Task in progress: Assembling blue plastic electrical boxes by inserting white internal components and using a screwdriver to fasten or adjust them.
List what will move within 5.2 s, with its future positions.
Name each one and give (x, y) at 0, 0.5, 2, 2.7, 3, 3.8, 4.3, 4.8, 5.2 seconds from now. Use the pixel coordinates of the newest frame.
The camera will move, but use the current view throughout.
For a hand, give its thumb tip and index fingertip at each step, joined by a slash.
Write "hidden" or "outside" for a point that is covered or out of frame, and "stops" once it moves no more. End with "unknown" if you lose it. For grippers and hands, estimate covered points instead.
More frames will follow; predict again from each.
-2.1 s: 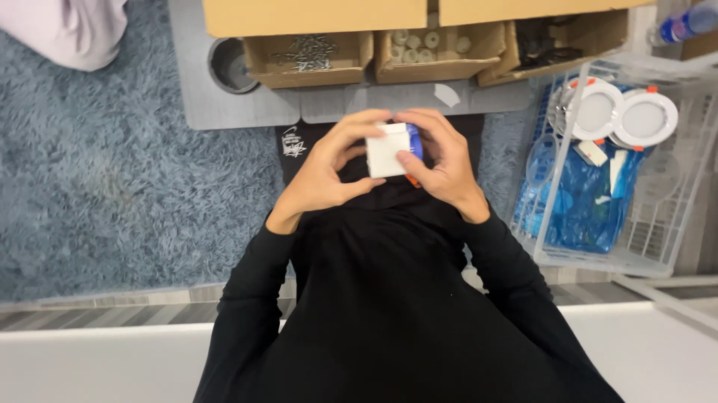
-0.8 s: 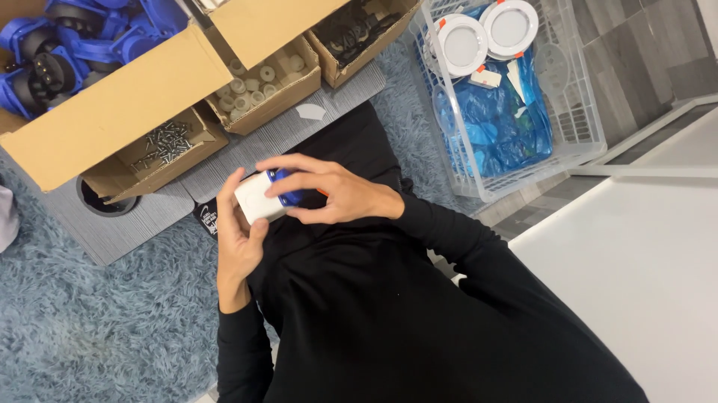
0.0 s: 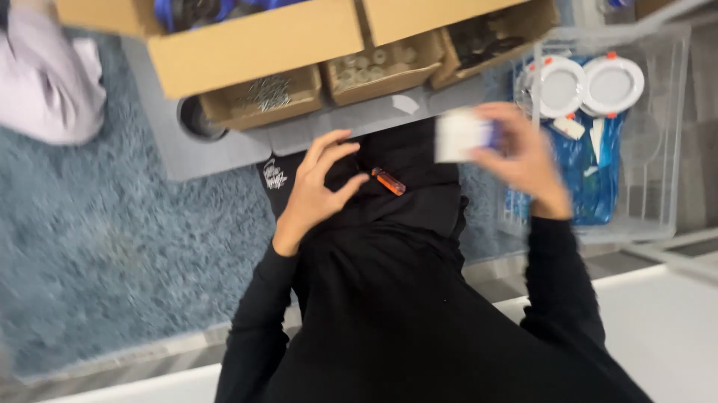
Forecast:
assembled white and blue socket box: (466, 135) (556, 206) (514, 220) stops
black rubber gasket: hidden hidden hidden (504, 64) hidden hidden hidden (359, 151) (355, 143)
left hand: (368, 177)/(358, 143) (345, 158)/(342, 144) (303, 43)/(268, 87) (365, 162)/(345, 150) (362, 143)/(346, 131) (360, 158)/(348, 125) (361, 154)/(335, 118) (356, 163)/(355, 154) (338, 149)/(348, 152)
right hand: (465, 156)/(477, 116) (548, 210)/(557, 191) (491, 34)/(507, 45) (522, 60)/(524, 53) (523, 55)/(532, 46) (525, 42)/(530, 33) (537, 52)/(539, 48) (376, 148)/(377, 150) (369, 147)/(370, 142)

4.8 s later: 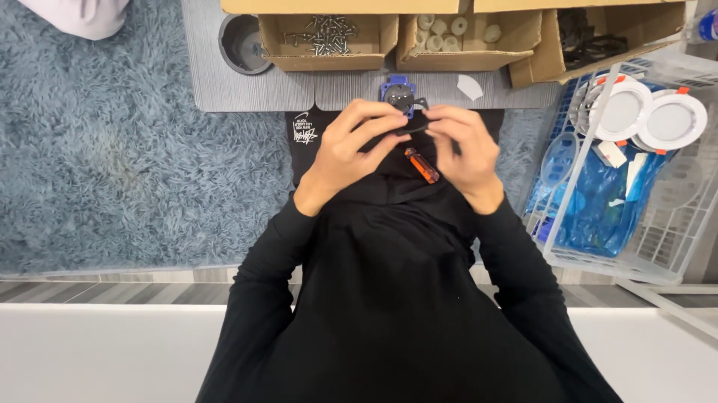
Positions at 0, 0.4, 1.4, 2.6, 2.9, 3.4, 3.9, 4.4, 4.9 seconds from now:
blue socket cover with black insert: (397, 96) (397, 96) (398, 97) (399, 97) (397, 102) (401, 107) (405, 113) stops
black rubber gasket: (411, 118) (406, 108) (398, 95) (399, 95) (397, 102) (401, 110) (405, 116) stops
left hand: (404, 131)/(408, 119) (386, 111)/(398, 117) (383, 106)/(391, 104) (390, 122)/(388, 108) (404, 123)/(385, 75) (402, 128)/(396, 79) (409, 127)/(408, 86) (418, 133)/(409, 93) (416, 140)/(393, 93)
right hand: (428, 119)/(429, 121) (419, 116)/(421, 111) (412, 101)/(412, 98) (415, 109)/(410, 107) (422, 100)/(421, 90) (415, 97)/(417, 92) (421, 100)/(424, 98) (429, 104)/(432, 102) (426, 96)/(429, 93)

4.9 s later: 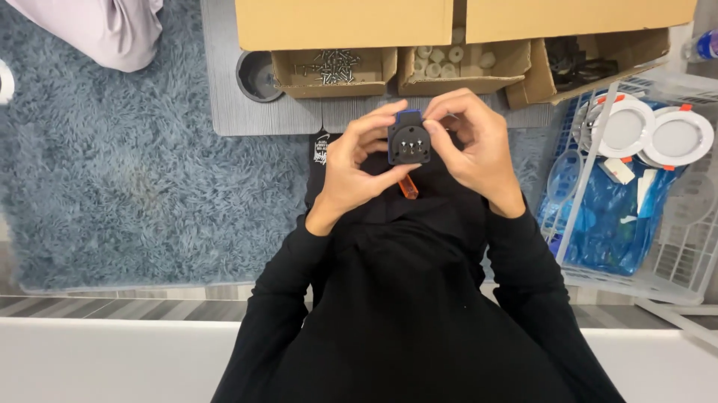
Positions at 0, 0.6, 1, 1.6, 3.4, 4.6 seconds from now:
blue socket cover with black insert: (408, 140) (408, 141) (410, 141) (417, 154) (373, 137) (422, 169)
black rubber gasket: (409, 141) (411, 142) (413, 144) (420, 156) (376, 139) hidden
white plastic housing: hidden hidden hidden outside hidden (457, 171)
left hand: (417, 162)/(394, 119) (418, 161)/(387, 115) (414, 157)/(391, 125) (416, 173)/(406, 132) (376, 164)/(370, 113) (428, 196)/(426, 150)
right hand: (425, 122)/(429, 119) (410, 166)/(406, 170) (411, 169)/(398, 166) (438, 140)/(432, 136) unknown

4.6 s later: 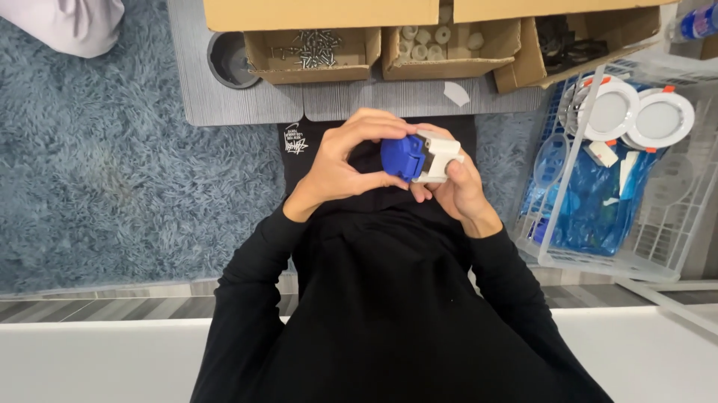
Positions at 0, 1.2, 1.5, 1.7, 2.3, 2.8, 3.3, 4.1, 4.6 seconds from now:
blue socket cover with black insert: (402, 157) (375, 170) (365, 146) (373, 142) (368, 134) (365, 130) (355, 124) (371, 141) (384, 154)
white plastic housing: (439, 158) (383, 144) (365, 123) (370, 120) (360, 115) (359, 110) (355, 105) (373, 121) (382, 132)
small white grommet: hidden hidden hidden hidden hidden hidden (467, 57) (403, 136) (410, 139)
left hand: (410, 185)/(405, 136) (380, 193)/(384, 135) (375, 163)/(362, 115) (379, 164)/(371, 111) (382, 150)/(360, 110) (379, 141)/(357, 110) (366, 129)/(353, 108) (382, 148)/(369, 121) (403, 165)/(383, 131)
right hand: (460, 163)/(420, 125) (424, 179)/(394, 136) (468, 92)/(466, 44) (474, 56)/(472, 22) (389, 21)/(407, 38) (393, 30)/(425, 51) (461, 72)/(454, 62) (406, 144)/(403, 130) (410, 143)/(410, 134)

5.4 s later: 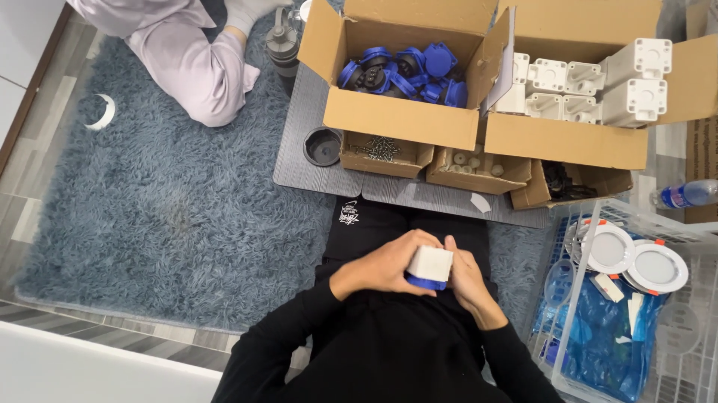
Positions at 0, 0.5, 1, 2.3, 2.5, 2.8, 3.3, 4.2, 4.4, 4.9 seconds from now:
blue socket cover with black insert: (426, 281) (400, 215) (403, 211) (416, 203) (415, 195) stops
white plastic housing: (431, 263) (403, 203) (399, 209) (411, 208) (411, 200) stops
orange-handled screwdriver: (422, 261) (422, 261) (422, 261) (421, 266) (421, 266) (441, 256) (536, 266) (445, 187) (495, 208) (544, 232)
small metal screw: hidden hidden hidden hidden hidden hidden (394, 228) (396, 172) (397, 159) (394, 192)
left hand: (431, 295)/(431, 248) (409, 224)/(401, 193) (418, 234)/(410, 191) (424, 220)/(411, 181) (423, 215)/(406, 181) (442, 351)/(459, 328) (434, 381)/(458, 381) (442, 368)/(460, 359) (423, 284)/(431, 274) (399, 202)/(400, 181)
right hand: (451, 237)/(439, 267) (469, 371)/(467, 370) (474, 367)/(457, 358) (411, 256)/(413, 239) (417, 277)/(413, 254) (441, 271)/(439, 251) (558, 278)/(581, 268) (443, 197)/(458, 188) (511, 214)/(529, 212) (575, 240)/(587, 226)

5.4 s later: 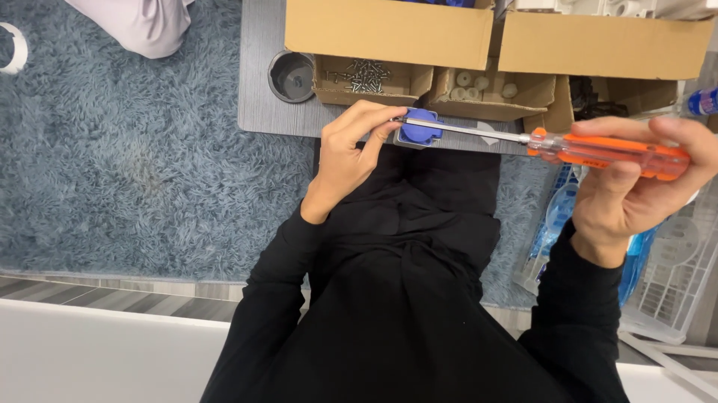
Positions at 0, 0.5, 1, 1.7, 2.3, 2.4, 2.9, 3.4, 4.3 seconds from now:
orange-handled screwdriver: (597, 152) (609, 117) (576, 38) (509, 46) (513, 51) (505, 54) (498, 56) (495, 59) (490, 66)
small metal screw: (396, 119) (426, 141) (454, 112) (442, 113) stops
left hand: (395, 125)/(403, 110) (418, 148)/(428, 135) (437, 142)/(428, 118) stops
right hand: (624, 162)/(664, 125) (574, 132)/(688, 61) (539, 41)/outside (493, 73)/(519, 12) (446, 40)/(516, 20) (445, 49)/(505, 20) (467, 77)/(489, 10) (469, 74)/(485, 8) (466, 82)/(472, 2)

